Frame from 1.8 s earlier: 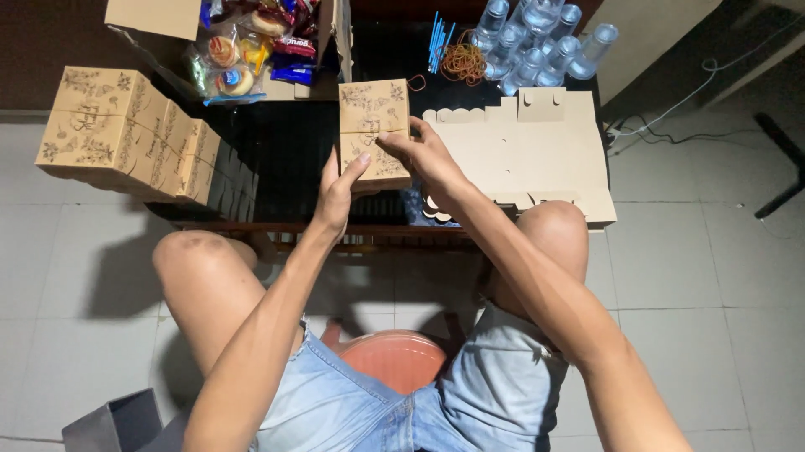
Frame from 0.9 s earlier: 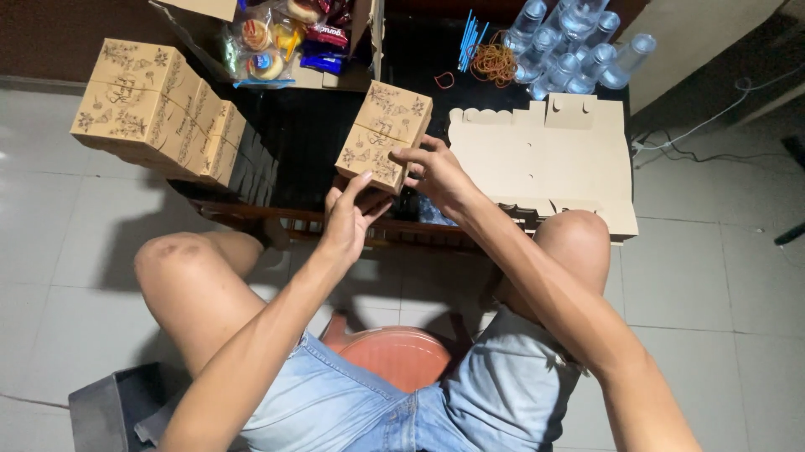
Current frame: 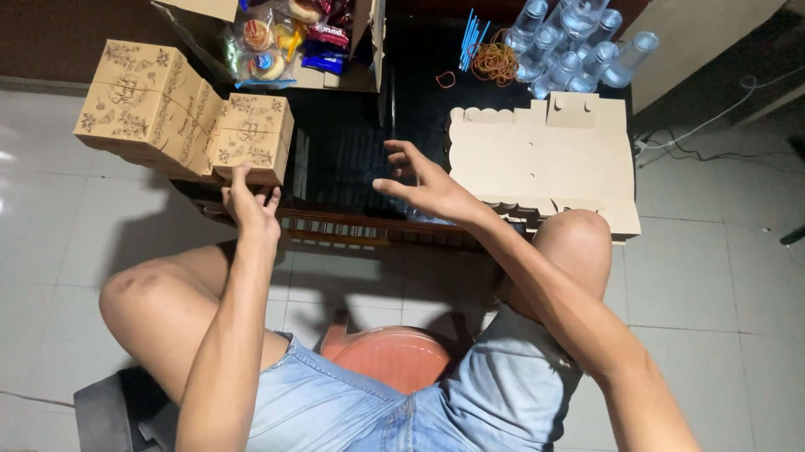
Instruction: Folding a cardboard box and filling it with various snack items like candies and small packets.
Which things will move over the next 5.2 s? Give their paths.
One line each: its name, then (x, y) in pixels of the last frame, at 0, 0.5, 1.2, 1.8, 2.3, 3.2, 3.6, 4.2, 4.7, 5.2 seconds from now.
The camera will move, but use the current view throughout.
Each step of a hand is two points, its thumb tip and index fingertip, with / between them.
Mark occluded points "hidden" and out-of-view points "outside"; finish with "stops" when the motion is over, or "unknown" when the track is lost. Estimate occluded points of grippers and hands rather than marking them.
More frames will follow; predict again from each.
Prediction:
closed brown floral-print snack box: (252, 136) (251, 137) (258, 136) (277, 128) (278, 122) stops
left hand: (250, 164)/(237, 176) (244, 159)/(227, 189) (256, 161)/(234, 184) (259, 139)/(238, 141) (256, 145)/(228, 149) (311, 142)/(297, 107) (321, 141)/(296, 105) (426, 238)/(432, 193) (415, 247)/(430, 198) (413, 249)/(430, 200)
right hand: (375, 184)/(386, 144) (376, 190)/(384, 150) (374, 196)/(384, 153) (376, 195)/(386, 152) (377, 195)/(390, 152) (377, 202)/(385, 158) (413, 195)/(421, 146) (492, 232)/(494, 157) (512, 208)/(511, 164) (503, 210)/(503, 179)

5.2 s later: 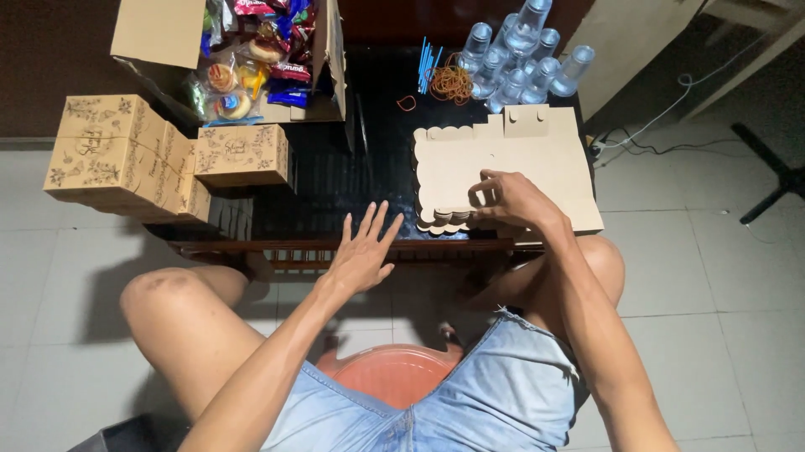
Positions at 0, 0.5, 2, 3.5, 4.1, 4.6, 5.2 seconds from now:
right hand: (468, 220)/(466, 191) (476, 219)/(474, 196) (478, 213)/(477, 205) (481, 203)/(479, 193) (500, 195)/(494, 190) (495, 198)/(492, 194) (549, 189)/(583, 188)

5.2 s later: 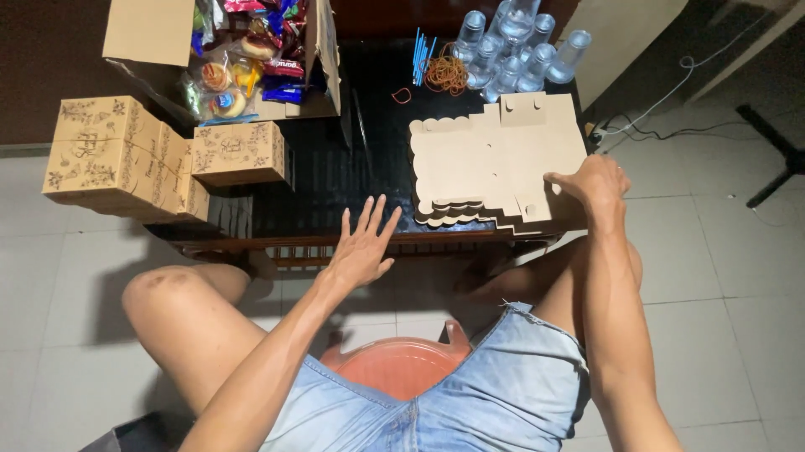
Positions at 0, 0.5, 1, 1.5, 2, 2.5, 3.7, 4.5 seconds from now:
right hand: (548, 177)/(583, 175) (567, 175)/(594, 177) (586, 171)/(597, 177) (591, 163)/(597, 170) (576, 156)/(584, 162) (587, 164)/(578, 171) (590, 175)/(586, 188) (528, 210)/(565, 194)

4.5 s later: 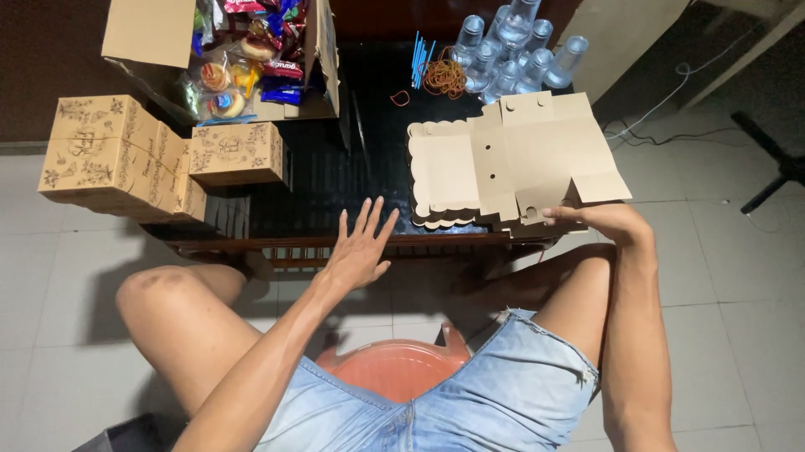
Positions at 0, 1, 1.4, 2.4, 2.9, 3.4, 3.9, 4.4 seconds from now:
scalloped cardboard box blank: (511, 158) (506, 162) (506, 161) (507, 162) (512, 157) (520, 144) (516, 132) (514, 134)
left hand: (386, 263)/(396, 214) (386, 263)/(397, 213) (387, 264)/(397, 213) (387, 264)/(397, 213) (387, 266)/(397, 214) (393, 267)/(396, 212) (427, 224)/(416, 210) (426, 218)/(418, 194)
right hand: (522, 213)/(559, 198) (531, 212)/(558, 195) (526, 213)/(552, 204) (550, 205)/(553, 210) (551, 204)/(552, 202) (573, 179)/(562, 173) (548, 158)/(553, 131) (547, 178)/(554, 152)

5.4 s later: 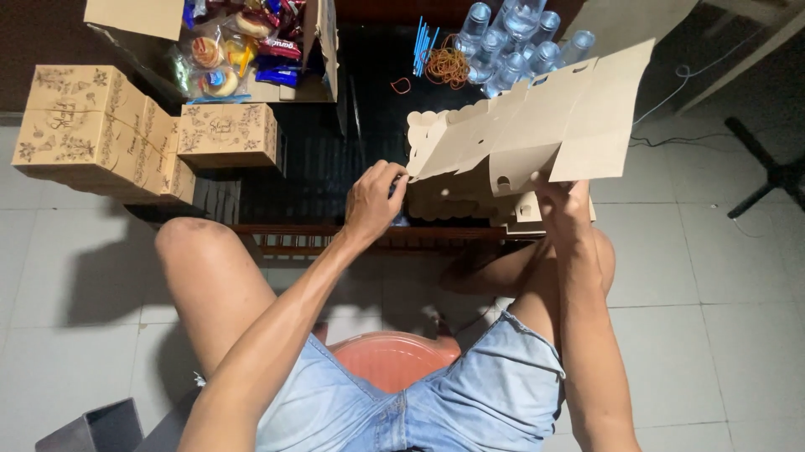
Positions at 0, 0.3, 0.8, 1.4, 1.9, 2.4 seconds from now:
scalloped cardboard box blank: (513, 129) (481, 158) (439, 153) (398, 164) (358, 156) (354, 160)
left hand: (405, 180)/(405, 179) (376, 160)/(377, 159) (394, 179)/(386, 164) (347, 136)/(352, 122) (306, 126)/(307, 120) (315, 116)/(283, 87)
right hand: (537, 178)/(538, 177) (490, 201)/(500, 205) (447, 224)/(463, 223) (408, 248)/(412, 238) (420, 225)/(408, 206) (411, 221)/(406, 210)

